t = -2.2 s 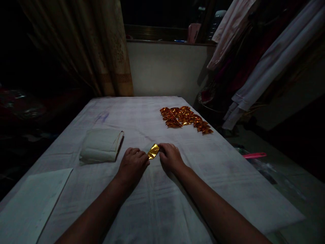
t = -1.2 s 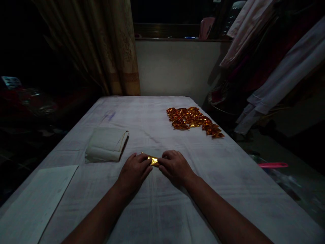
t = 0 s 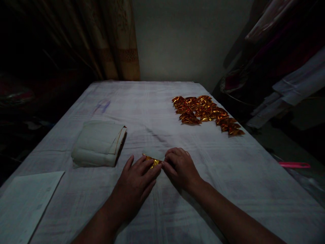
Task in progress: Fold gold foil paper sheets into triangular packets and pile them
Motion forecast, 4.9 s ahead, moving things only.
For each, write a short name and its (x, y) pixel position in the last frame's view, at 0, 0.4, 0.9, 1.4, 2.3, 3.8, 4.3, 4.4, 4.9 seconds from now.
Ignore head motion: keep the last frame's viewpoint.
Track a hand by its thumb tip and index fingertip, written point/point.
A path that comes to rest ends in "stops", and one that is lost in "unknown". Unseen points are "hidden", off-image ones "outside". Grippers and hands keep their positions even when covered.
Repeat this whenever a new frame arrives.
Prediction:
gold foil paper sheet: (154, 162) (154, 162) (155, 163) (155, 162) (156, 168) (157, 165) (154, 166) (152, 168) (158, 166)
left hand: (150, 178)/(161, 165) (151, 177)/(161, 167) (151, 177)/(161, 167) (150, 176)/(161, 168) (149, 170)/(152, 166) (148, 168)/(148, 167) (147, 168)/(148, 170) (147, 168)/(147, 171) (151, 172)/(156, 164)
right hand: (162, 161)/(166, 165) (162, 161)/(166, 164) (166, 159)/(165, 161) (166, 158)/(165, 160) (162, 177)/(157, 167) (166, 162)/(165, 163) (159, 173)/(154, 158) (154, 180)/(151, 162) (164, 182)/(162, 162)

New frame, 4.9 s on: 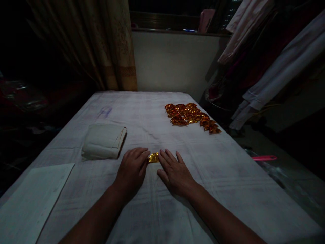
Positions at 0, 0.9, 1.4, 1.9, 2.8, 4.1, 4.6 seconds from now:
gold foil paper sheet: (153, 157) (154, 158) (159, 158) (158, 157) (157, 166) (158, 162) (159, 162)
left hand: (147, 161)/(152, 155) (149, 170)/(153, 160) (152, 161)/(155, 158) (151, 161)/(155, 157) (151, 167)/(151, 167) (151, 165)/(149, 168) (150, 165)/(152, 165)
right hand: (158, 170)/(156, 155) (158, 170)/(156, 156) (168, 164)/(165, 156) (164, 159)/(161, 156) (164, 165)/(163, 166) (167, 161)/(170, 166) (169, 161)/(168, 162)

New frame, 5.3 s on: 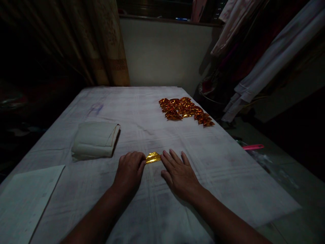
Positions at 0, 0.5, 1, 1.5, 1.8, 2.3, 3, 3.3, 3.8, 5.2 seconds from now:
gold foil paper sheet: (153, 158) (158, 156) (154, 157) (153, 159) (153, 160) (155, 156) (152, 162) (145, 153) (147, 160) (153, 158)
left hand: (143, 161)/(144, 163) (161, 178)/(158, 158) (149, 180)/(149, 162) (145, 177)/(147, 163) (145, 170)/(146, 167) (146, 164)/(146, 169) (148, 156)/(147, 149) (144, 156)/(140, 158) (141, 162)/(141, 165) (142, 169)/(150, 165)
right hand: (162, 170)/(159, 156) (161, 172)/(159, 156) (158, 171)/(157, 155) (163, 170)/(160, 156) (163, 170)/(159, 156) (171, 160)/(165, 153) (154, 159)/(149, 145) (151, 149)/(146, 138) (152, 157)/(148, 154) (151, 169)/(153, 172)

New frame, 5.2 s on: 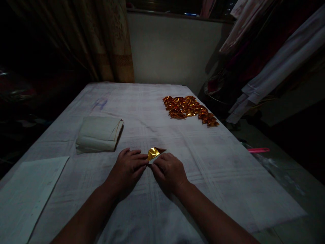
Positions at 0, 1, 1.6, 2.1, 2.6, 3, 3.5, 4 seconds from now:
left hand: (143, 165)/(151, 161) (143, 165)/(152, 162) (142, 169)/(152, 163) (141, 170)/(153, 163) (143, 169)/(153, 162) (147, 163)/(149, 165) (149, 164)/(153, 162) (156, 165)/(156, 165)
right hand: (152, 165)/(154, 169) (152, 164)/(153, 166) (152, 162)/(154, 163) (154, 160)/(155, 162) (159, 163)/(158, 165) (172, 154)/(165, 150) (175, 163)/(164, 156) (171, 167)/(164, 162)

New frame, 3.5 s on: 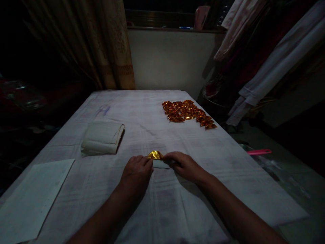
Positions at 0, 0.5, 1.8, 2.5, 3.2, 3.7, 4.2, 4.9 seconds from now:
left hand: (149, 166)/(153, 164) (156, 166)/(156, 167) (154, 178)/(161, 165) (156, 179)/(160, 166) (156, 178)/(160, 166) (151, 174)/(157, 167) (139, 162)/(145, 159) (144, 160)/(143, 160)
right hand: (174, 165)/(163, 158) (170, 169)/(163, 163) (163, 161)/(161, 163) (164, 161)/(159, 159) (160, 162)/(161, 161) (160, 162)/(158, 161) (161, 166)/(156, 164) (156, 164)/(154, 162)

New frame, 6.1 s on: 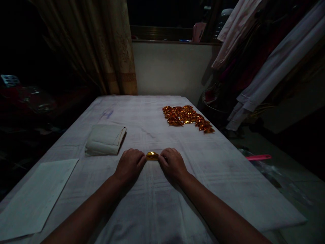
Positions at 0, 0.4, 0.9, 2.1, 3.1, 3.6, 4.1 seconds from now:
left hand: (145, 157)/(142, 161) (145, 156)/(143, 159) (144, 157)/(147, 156) (170, 191)/(176, 197) unknown
right hand: (159, 156)/(160, 159) (158, 153)/(161, 157) (160, 152)/(159, 151) (156, 163)/(156, 152) stops

